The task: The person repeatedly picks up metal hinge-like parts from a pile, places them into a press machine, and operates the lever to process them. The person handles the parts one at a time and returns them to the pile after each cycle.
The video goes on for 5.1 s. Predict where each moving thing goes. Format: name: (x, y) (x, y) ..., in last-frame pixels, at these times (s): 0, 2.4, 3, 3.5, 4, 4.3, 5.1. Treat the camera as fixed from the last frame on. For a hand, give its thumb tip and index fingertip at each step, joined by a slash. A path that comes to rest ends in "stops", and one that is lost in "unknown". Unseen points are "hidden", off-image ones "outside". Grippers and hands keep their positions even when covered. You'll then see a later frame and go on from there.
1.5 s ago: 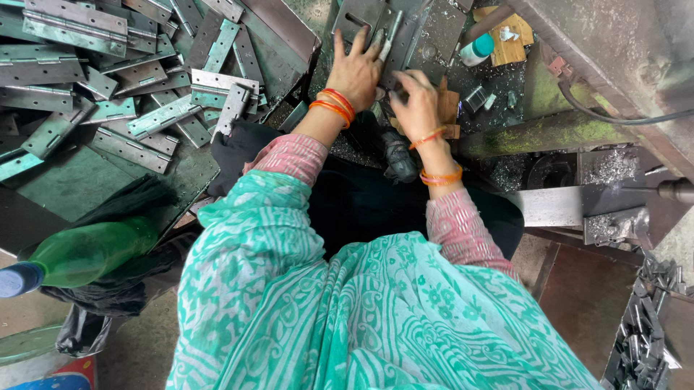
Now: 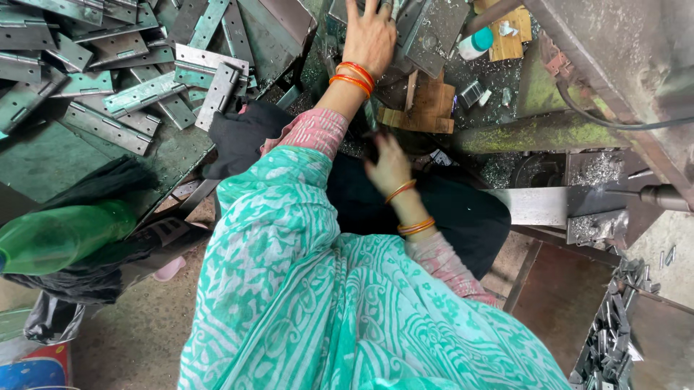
press lever with wrapped handle: (371, 146) (397, 141) stops
steel hinge: (218, 95) (218, 95) (218, 95) (218, 95) (218, 95) (201, 97) (244, 32)
right hand: (365, 160)/(375, 136) (447, 248)/(451, 214) (595, 349)/(654, 321) (357, 252)/(345, 223) (372, 177)/(374, 149) (363, 176)/(361, 149) (401, 166)/(410, 138)

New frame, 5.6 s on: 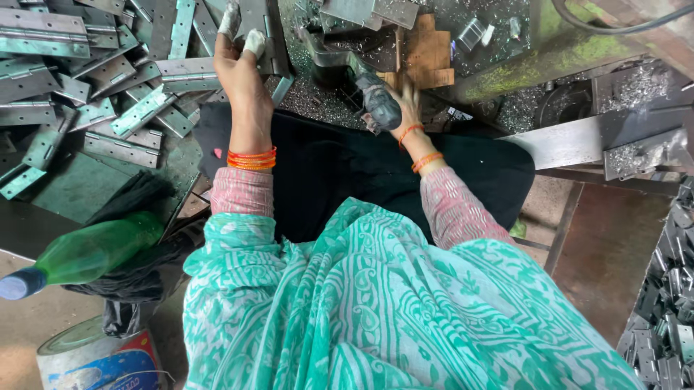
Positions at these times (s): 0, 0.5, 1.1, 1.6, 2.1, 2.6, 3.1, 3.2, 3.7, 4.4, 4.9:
press lever with wrapped handle: (380, 105) (380, 105) (380, 105) (380, 105) (380, 105) (380, 105) (380, 105) (380, 105) (361, 103) (359, 114) (366, 100)
brown cardboard piece: (427, 54) (419, 42) (419, 54) (367, 130) (345, 106) stops
steel hinge: (255, 26) (239, 24) (222, 25) (225, 39) (207, 32) (334, 3) outside outside outside outside outside
left hand: (253, 36)/(231, 9) (250, 42)/(232, 15) (249, 44)/(230, 16) (250, 43)/(230, 18) (256, 33)/(239, 13) (354, 28)/outside (349, 27)/outside (346, 21)/outside (348, 11)/outside outside outside
right hand: (374, 111)/(384, 84) (420, 62)/(424, 44) (442, 79)/(447, 69) (400, 112)/(401, 99) (380, 161)/(375, 149) (390, 138)/(387, 120) (400, 97)/(395, 78) (374, 96)/(369, 71) (356, 121)/(371, 76) (353, 126)/(360, 89) (363, 114)/(364, 81)

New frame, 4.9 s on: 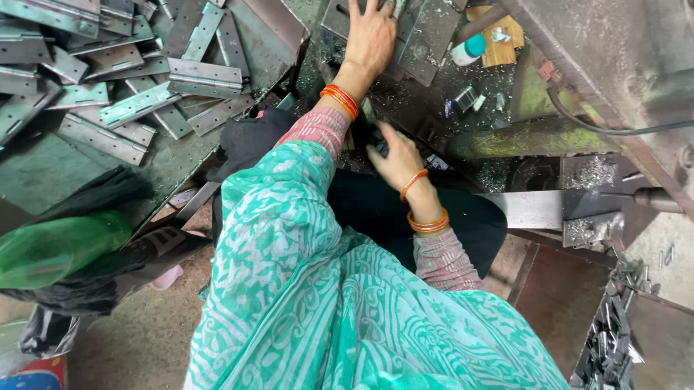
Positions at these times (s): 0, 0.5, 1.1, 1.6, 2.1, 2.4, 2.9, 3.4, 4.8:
press lever with wrapped handle: (377, 143) (379, 142) (365, 163) (377, 149) (393, 162) (392, 156) (392, 156) (363, 163) (381, 146)
steel hinge: (400, 13) (404, 17) (402, 12) (390, 40) (385, 49) (411, 66) (392, 24) (396, 23) (400, 29)
left hand: (387, 29)/(387, 20) (393, 32)/(391, 23) (401, 15)/(394, 7) (372, 92)/(365, 71) (374, 61)/(372, 46) (381, 44)/(380, 30) (378, 73)/(373, 37) (377, 59)/(379, 32) (390, 36)/(387, 31)
right hand: (370, 154)/(378, 126) (370, 158)/(378, 130) (358, 172)/(368, 141) (366, 161)/(374, 131) (387, 136)/(399, 108) (425, 86)/(437, 71) (389, 86)/(388, 61) (355, 169)/(361, 142) (373, 157)/(382, 133)

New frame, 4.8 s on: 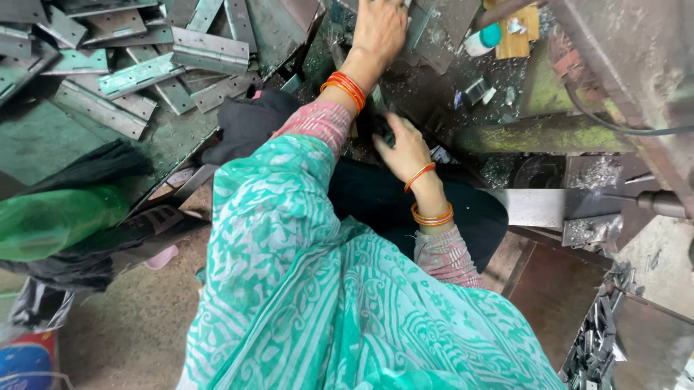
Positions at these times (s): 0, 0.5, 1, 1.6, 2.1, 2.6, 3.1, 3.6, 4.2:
press lever with wrapped handle: (384, 132) (364, 148) (386, 134) (385, 127) (382, 126) (380, 124) (367, 140) (357, 150) (353, 150)
steel hinge: (210, 51) (210, 51) (210, 51) (299, 0) outside outside outside outside outside
right hand: (375, 143)/(385, 119) (360, 154)/(367, 128) (375, 134)/(378, 113) (373, 131)/(378, 111) (373, 132)/(379, 105) (368, 131)/(378, 105) (356, 148)/(367, 119) (349, 155)/(359, 128) (347, 156)/(353, 132)

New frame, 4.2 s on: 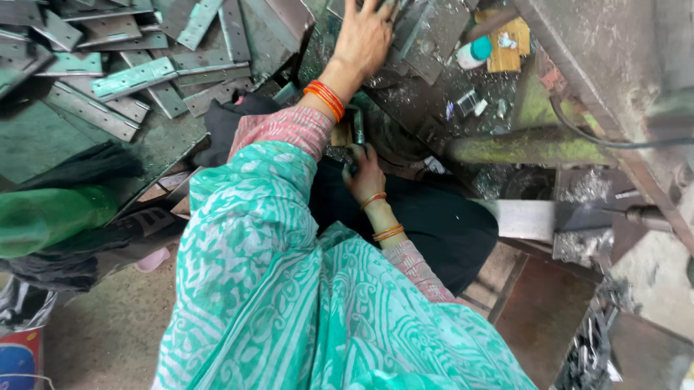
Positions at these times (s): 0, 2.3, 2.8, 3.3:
press lever with wrapped handle: (354, 163) (385, 145) (394, 156) (394, 156)
steel hinge: (401, 15) (408, 62) (434, 54) (404, 41)
left hand: (388, 33)/(386, 21) (385, 65)/(389, 56) (381, 24)/(379, 29) (389, 61)/(385, 29)
right hand: (347, 168)/(354, 145) (371, 150)/(379, 124) (441, 78)/(457, 62) (392, 79)/(391, 67)

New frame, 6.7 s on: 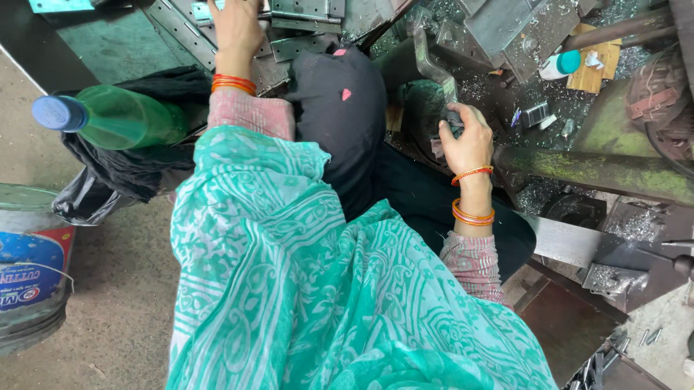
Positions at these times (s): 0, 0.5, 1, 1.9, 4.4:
press lever with wrapped handle: (455, 121) (459, 121) (469, 120) (444, 133) (421, 143)
left hand: (261, 21)/(257, 1) (255, 12)/outside (495, 32)/outside (495, 50)/(520, 27) unknown
right hand: (443, 122)/(451, 105) (447, 121)/(455, 106) (456, 121)/(465, 104) (430, 139)/(442, 119) (414, 145)/(428, 124)

